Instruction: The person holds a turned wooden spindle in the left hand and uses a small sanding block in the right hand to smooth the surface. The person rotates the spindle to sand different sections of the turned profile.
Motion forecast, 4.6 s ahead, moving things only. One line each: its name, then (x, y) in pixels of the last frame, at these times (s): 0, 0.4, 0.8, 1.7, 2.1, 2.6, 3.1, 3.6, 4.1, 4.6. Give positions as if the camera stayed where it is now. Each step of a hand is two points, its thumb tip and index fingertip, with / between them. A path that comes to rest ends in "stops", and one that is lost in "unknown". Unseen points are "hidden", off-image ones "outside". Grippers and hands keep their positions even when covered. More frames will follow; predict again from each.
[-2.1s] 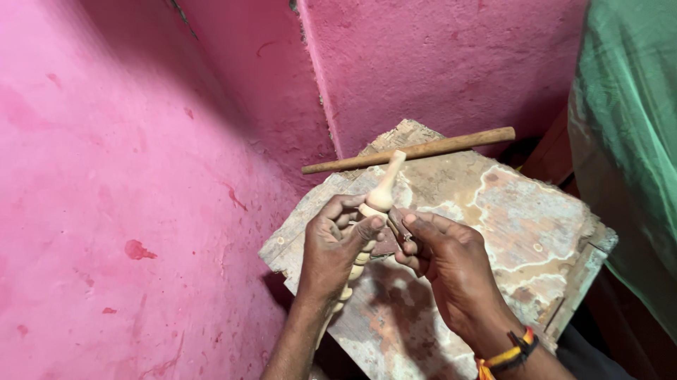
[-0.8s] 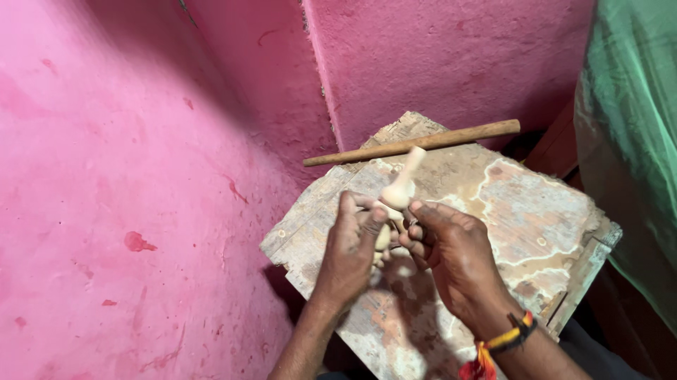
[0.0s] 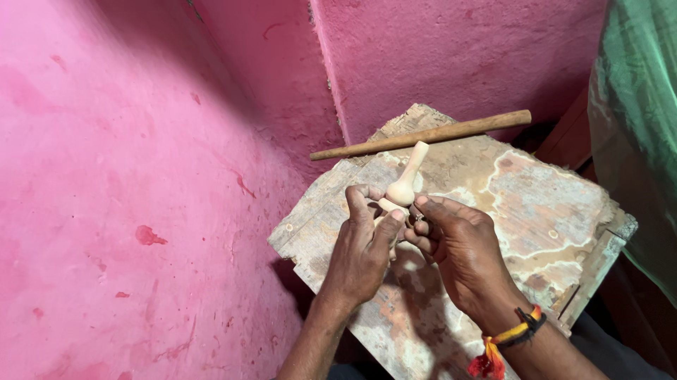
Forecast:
small rolled brown sanding block: (416, 214) (411, 213) (413, 215) (412, 212) (404, 213) (406, 211) (413, 209) (407, 212) (403, 216) (400, 214)
left hand: (396, 205)/(380, 194) (385, 197)/(388, 202) (380, 196)/(391, 194) (385, 195)/(382, 195) (368, 189)/(383, 196) (381, 194)/(383, 197) (381, 195)/(395, 198) (377, 193)/(377, 197) (369, 190)/(383, 201) (381, 194)/(376, 201)
right hand: (422, 203)/(413, 208) (420, 204)/(409, 213) (421, 203)/(409, 211) (418, 203)/(404, 205) stops

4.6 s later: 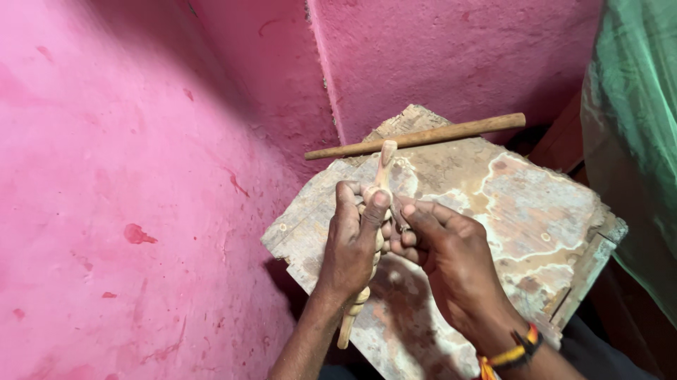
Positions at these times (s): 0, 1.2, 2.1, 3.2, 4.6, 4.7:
turned pale wooden spindle: (372, 242) (375, 259) (367, 240) (372, 241) (382, 239) (381, 241)
small rolled brown sanding block: (399, 215) (405, 225) (401, 219) (407, 222) (415, 214) (414, 216)
left hand: (380, 195)/(375, 202) (383, 217)/(376, 203) (378, 199)/(379, 199) (383, 201)/(374, 201) (382, 205)/(390, 188) (387, 208)/(382, 199)

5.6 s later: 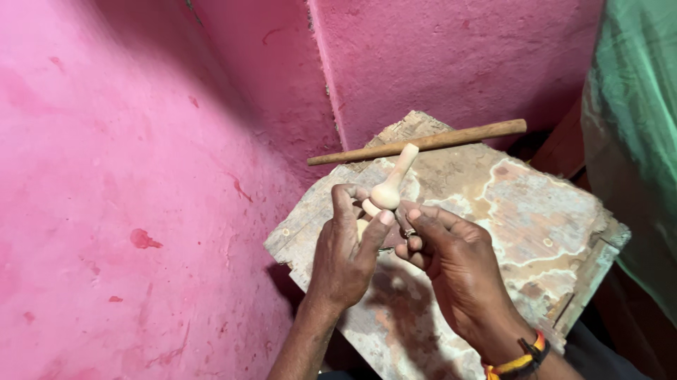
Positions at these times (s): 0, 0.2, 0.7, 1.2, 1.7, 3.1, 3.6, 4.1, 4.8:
turned pale wooden spindle: (362, 237) (360, 236) (363, 236) (375, 241) (366, 238) (373, 240) (363, 237) (366, 239) (379, 251)
left hand: (387, 211)/(367, 195) (379, 209)/(368, 201) (383, 211)/(378, 199) (379, 208)/(390, 195) (386, 205)/(368, 188) (373, 200)/(388, 199) (388, 207)/(370, 200) (376, 203)/(375, 207) (383, 211)/(387, 214)

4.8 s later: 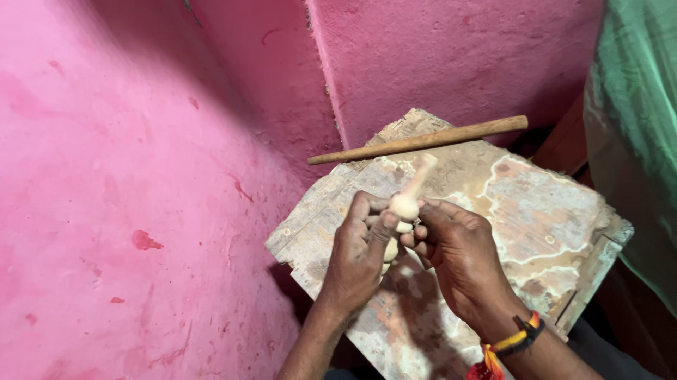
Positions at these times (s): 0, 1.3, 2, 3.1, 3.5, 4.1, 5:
turned pale wooden spindle: (386, 250) (377, 266) (361, 240) (328, 285) (379, 241) (364, 232) (345, 229)
small rolled brown sanding block: (418, 218) (406, 207) (405, 232) (400, 227) (399, 225) (407, 217) (420, 202)
left hand: (391, 210)/(394, 214) (369, 197)/(383, 210) (341, 191)/(352, 170) (247, 187)/(260, 233) (233, 208)/(282, 197) (343, 200)/(369, 191) (342, 199)/(357, 190)
right hand: (420, 210)/(404, 212) (420, 203)/(413, 208) (422, 224)/(390, 231) (359, 288)/(349, 316) (405, 229)/(412, 235) (412, 215)/(398, 232) (427, 201)/(420, 212)

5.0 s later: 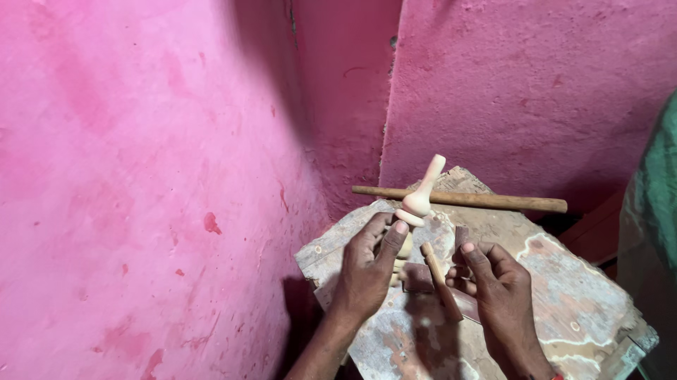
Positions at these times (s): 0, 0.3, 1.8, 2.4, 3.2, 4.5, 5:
turned pale wooden spindle: (395, 251) (385, 250) (368, 235) (364, 236) (377, 235) (370, 238) (372, 231)
small rolled brown sanding block: (461, 245) (468, 237) (512, 232) (442, 256) (450, 250) (444, 262) (434, 258)
left hand: (403, 224)/(411, 219) (419, 235)/(404, 224) (415, 257)/(409, 234) (419, 259)/(410, 231) (427, 268)/(418, 239) (429, 269)/(412, 238) (426, 264)/(413, 230)
right hand: (470, 246)/(457, 255) (470, 248)/(462, 235) (516, 237)/(503, 234) (452, 279)/(453, 254) (460, 264)/(456, 243) (456, 269)/(450, 249) (447, 270)/(448, 248)

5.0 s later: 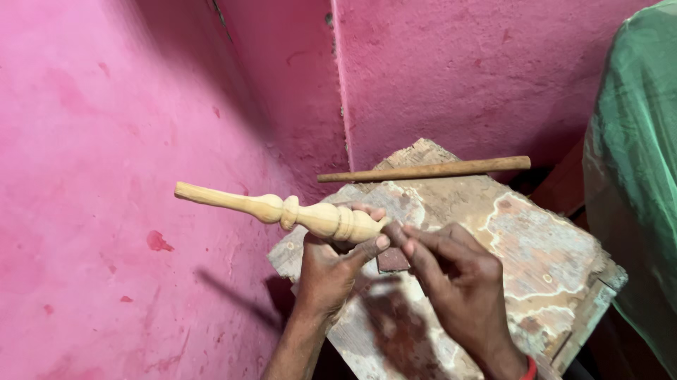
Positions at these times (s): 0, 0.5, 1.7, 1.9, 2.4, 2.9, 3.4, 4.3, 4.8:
small rolled brown sanding block: (397, 235) (416, 222) (408, 234) (408, 221) (399, 226) (407, 230) (407, 233) (406, 226) (402, 228)
left hand: (387, 243)/(372, 212) (377, 237)/(363, 210) (390, 241)/(372, 209) (396, 250)/(380, 218) (388, 241)/(364, 214) (396, 249)/(378, 216) (395, 248)/(377, 217) (396, 256)/(381, 222) (394, 250)/(379, 221)
right hand: (410, 245)/(409, 223) (429, 239)/(426, 216) (419, 239)/(415, 218) (419, 234)/(414, 214) (410, 246)/(407, 225) (420, 241)/(415, 220) (416, 238)/(414, 215) (416, 238)/(412, 218) (411, 243)/(407, 223)

